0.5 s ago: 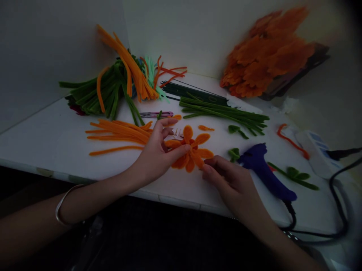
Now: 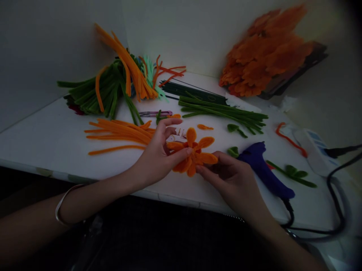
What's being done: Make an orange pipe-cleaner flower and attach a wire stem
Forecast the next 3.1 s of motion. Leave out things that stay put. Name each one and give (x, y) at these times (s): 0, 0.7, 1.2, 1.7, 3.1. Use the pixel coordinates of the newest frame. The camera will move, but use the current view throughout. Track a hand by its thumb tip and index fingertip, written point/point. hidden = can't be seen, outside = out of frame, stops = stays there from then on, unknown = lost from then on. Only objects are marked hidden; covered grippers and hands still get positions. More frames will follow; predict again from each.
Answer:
left hand: (193, 149)/(182, 125) (194, 150)/(184, 126) (193, 149)/(183, 126) (195, 150)/(184, 127) (194, 156)/(184, 133)
right hand: (196, 167)/(199, 168) (197, 173)/(200, 172) (202, 170)/(205, 173) (199, 169)/(204, 178) (200, 170)/(206, 178)

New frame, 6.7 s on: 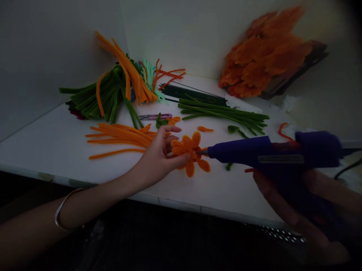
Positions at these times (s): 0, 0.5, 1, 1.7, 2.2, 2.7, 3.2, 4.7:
orange pipe-cleaner flower: (192, 154) (192, 154) (191, 154) (192, 155) (197, 166) (200, 184) (197, 174) (195, 168)
blue hot glue gun: hidden (288, 166) (290, 165) (285, 165) (294, 136) (258, 156) (257, 141) (257, 141)
orange pipe-cleaner petal: (205, 129) (205, 129) (205, 129) (205, 129) (205, 129) (205, 129) (204, 128) (210, 161)
left hand: (194, 155)/(180, 134) (193, 155)/(180, 133) (193, 156)/(180, 134) (193, 155)/(181, 134) (197, 168)/(189, 144) (197, 186)/(197, 158) (197, 174)/(190, 152) (197, 167)/(189, 148)

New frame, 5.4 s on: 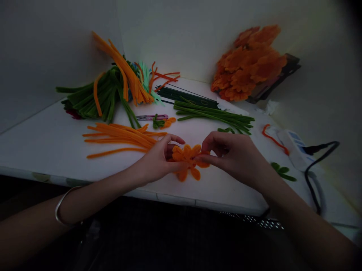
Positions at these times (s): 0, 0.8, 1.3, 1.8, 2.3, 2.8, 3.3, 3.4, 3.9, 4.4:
orange pipe-cleaner flower: (189, 161) (190, 163) (189, 162) (188, 161) (189, 160) (188, 162) (190, 162) (194, 171) (196, 185) (187, 156)
left hand: (190, 166)/(184, 146) (191, 167)/(185, 147) (193, 165)/(184, 145) (191, 163)/(183, 144) (193, 161)/(182, 143) (193, 165)/(185, 143) (193, 166)/(185, 146) (197, 177)/(191, 155) (199, 194)/(197, 168) (189, 157)/(185, 147)
right hand: (198, 156)/(206, 156) (194, 159)/(209, 150) (196, 154)/(202, 149) (198, 153)/(203, 151) (203, 145)/(201, 139) (192, 147)/(193, 150) (212, 122)/(206, 125) (205, 117)/(199, 122) (172, 128)/(172, 128) (210, 140)/(206, 137)

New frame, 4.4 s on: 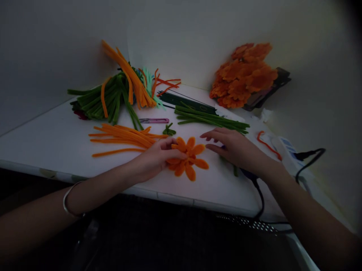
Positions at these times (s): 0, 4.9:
blue hot glue gun: (245, 170) (257, 168)
right hand: (209, 143)/(205, 141) (254, 167)/(237, 192)

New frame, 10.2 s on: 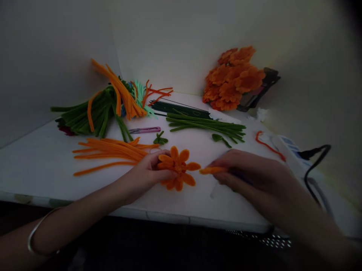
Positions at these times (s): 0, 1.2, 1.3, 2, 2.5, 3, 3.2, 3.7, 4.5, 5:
orange pipe-cleaner flower: (178, 169) (183, 172) (183, 172) (181, 175) (181, 176) (183, 166) (183, 168) (182, 167) (180, 171) (180, 170)
orange pipe-cleaner petal: (213, 170) (196, 173) (196, 173) (195, 170) (196, 171) hidden hidden hidden hidden hidden
left hand: (181, 175)/(179, 164) (184, 178)/(184, 172) (184, 178)/(184, 172) (187, 182)/(187, 177) (187, 182)/(186, 177) (183, 165)/(179, 165) (183, 165)/(180, 167) (183, 168)/(178, 167) (185, 174)/(183, 170) (185, 171)/(181, 169)
right hand: (211, 170)/(205, 170) (204, 166)/(209, 167) (204, 166)/(208, 168) (193, 173)/(197, 163) (193, 175)/(197, 164) (198, 168)/(204, 158) (199, 168)/(206, 158) (198, 168)/(206, 160) (195, 169)/(197, 160) (194, 170)/(197, 159)

